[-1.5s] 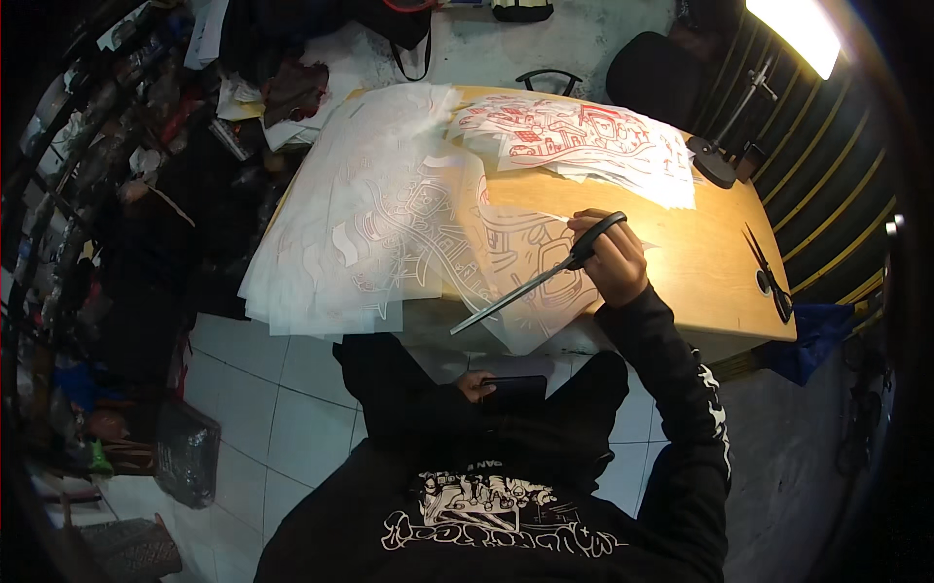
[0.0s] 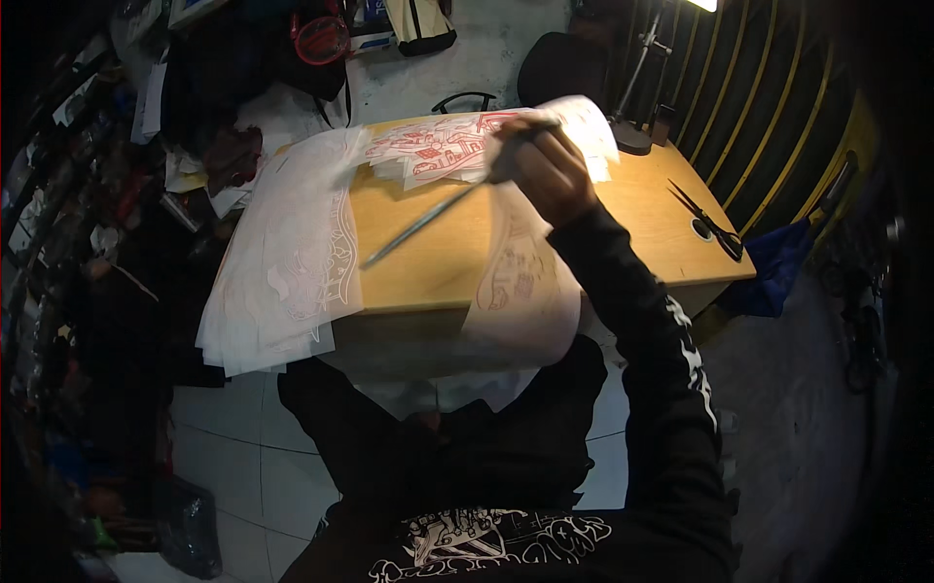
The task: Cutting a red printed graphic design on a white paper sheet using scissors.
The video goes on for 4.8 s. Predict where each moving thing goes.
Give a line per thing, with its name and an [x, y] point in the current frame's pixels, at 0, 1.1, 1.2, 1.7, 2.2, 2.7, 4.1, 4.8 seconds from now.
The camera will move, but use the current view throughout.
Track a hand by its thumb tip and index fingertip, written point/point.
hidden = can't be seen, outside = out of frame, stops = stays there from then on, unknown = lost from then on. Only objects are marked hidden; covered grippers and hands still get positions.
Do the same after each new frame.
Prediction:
long black-handled scissors: [470, 189] [563, 295] [579, 313] [595, 347] [595, 326] [604, 316] stops
translucent sheet with red printed design: [522, 262] [469, 233] [463, 255] [473, 259] [483, 261] stops
left hand: [447, 438]/[437, 419] [444, 414]/[442, 379] [412, 381]/[418, 344] [333, 268]/[328, 254] [428, 397]/[431, 379] [472, 452]/[469, 427] stops
right hand: [499, 166]/[505, 148] [585, 258]/[586, 259] [591, 287]/[592, 287] [614, 316]/[617, 320] [619, 309]/[616, 301] [617, 304]/[616, 293] stops

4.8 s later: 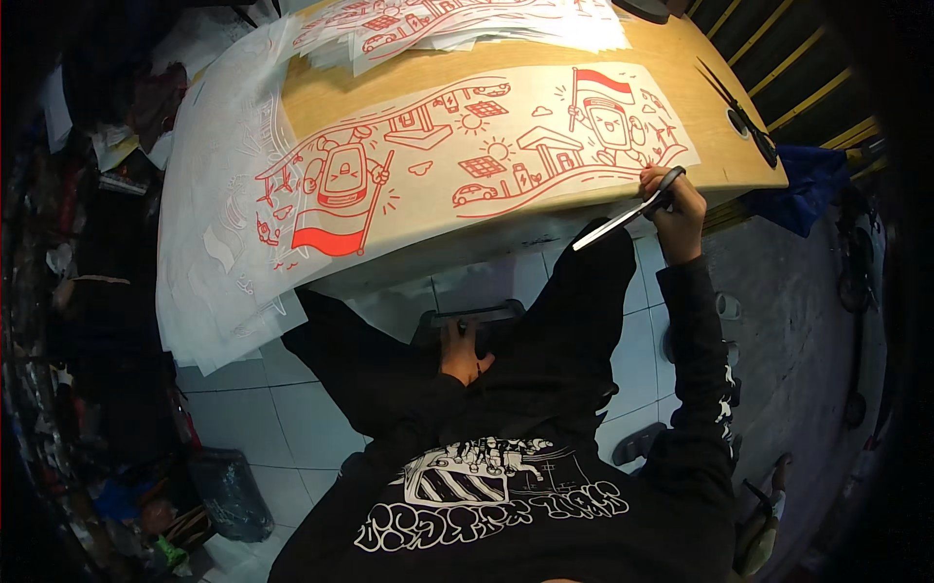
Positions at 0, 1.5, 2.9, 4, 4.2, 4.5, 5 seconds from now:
long black-handled scissors: [638, 210] [638, 219] [639, 221] [612, 202] [604, 202] [581, 184] [641, 224]
left hand: [489, 354]/[475, 320] [493, 358]/[488, 319] [486, 351]/[475, 318] [499, 344]/[488, 329] [491, 340]/[490, 304] [428, 248]/[413, 201] [448, 233]/[435, 180]
right hand: [650, 199]/[652, 187] [650, 202]/[653, 191] [655, 205]/[657, 191] [632, 197]/[636, 184] [626, 199]/[628, 181] [603, 177]/[612, 162] [576, 243]/[568, 230]

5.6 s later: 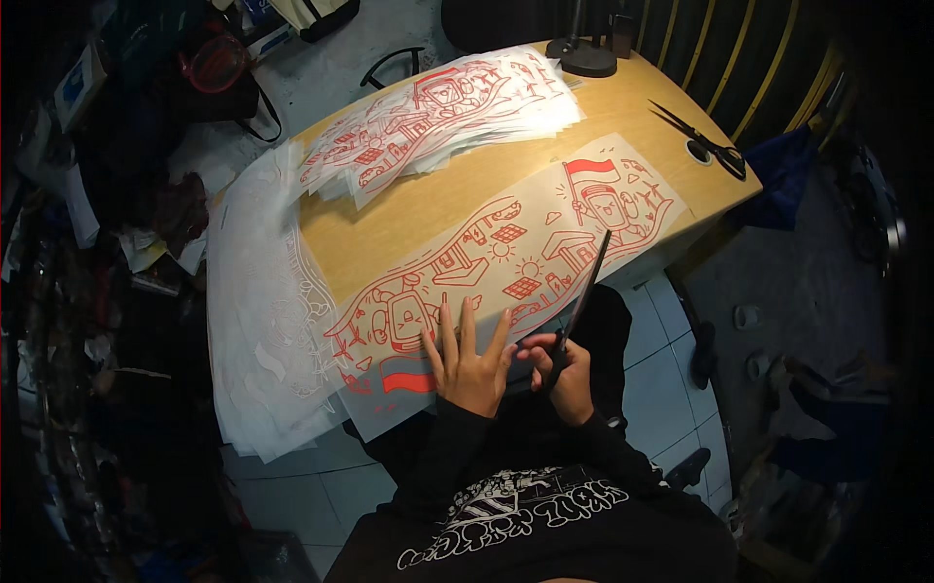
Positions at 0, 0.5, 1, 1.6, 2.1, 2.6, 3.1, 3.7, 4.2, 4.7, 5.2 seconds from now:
long black-handled scissors: [575, 315] [564, 294] [556, 371] [561, 421] [557, 411] [565, 396] [573, 424] [558, 428] [539, 419] [536, 414] [535, 408]
left hand: [510, 350]/[507, 313] [504, 401]/[502, 387] [481, 365]/[485, 360] [525, 407]/[521, 364] [579, 471]/[576, 402] [571, 465]/[562, 388] [468, 366]/[499, 362] [492, 366]/[516, 368] [491, 364]/[512, 378] [497, 364]/[514, 381] [502, 364]/[518, 383]
right hand: [532, 348]/[528, 345] [533, 322]/[532, 329] [554, 415]/[549, 415] [555, 463]/[538, 469] [553, 449]/[549, 423] [560, 442]/[556, 420] [562, 463]/[557, 455] [556, 464]/[548, 466] [533, 453]/[535, 458] [529, 451]/[529, 449] [528, 447]/[530, 447]

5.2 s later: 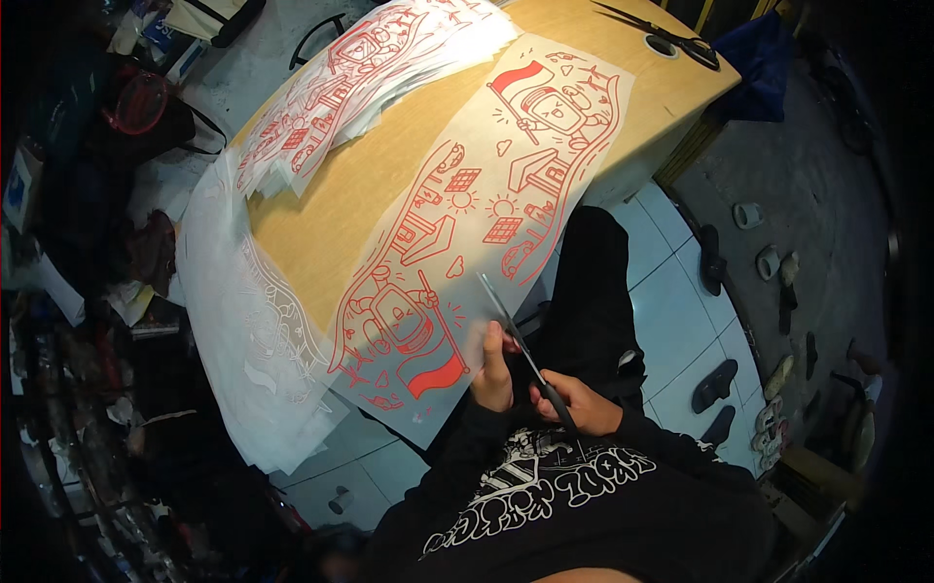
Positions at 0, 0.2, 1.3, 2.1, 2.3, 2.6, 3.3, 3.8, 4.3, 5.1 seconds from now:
left hand: [483, 326]/[506, 339] [486, 325]/[506, 339] [492, 321]/[504, 339] [496, 319]/[506, 339] [496, 321]/[506, 340] [498, 322]/[508, 340] [512, 321]/[522, 338] [501, 320]/[513, 340] stops
right hand: [534, 407]/[536, 402] [533, 406]/[536, 402] [534, 400]/[531, 405] [533, 397]/[534, 401] [532, 394]/[534, 400] [533, 394]/[536, 398] [541, 388]/[543, 394] [532, 390]/[534, 395] stops

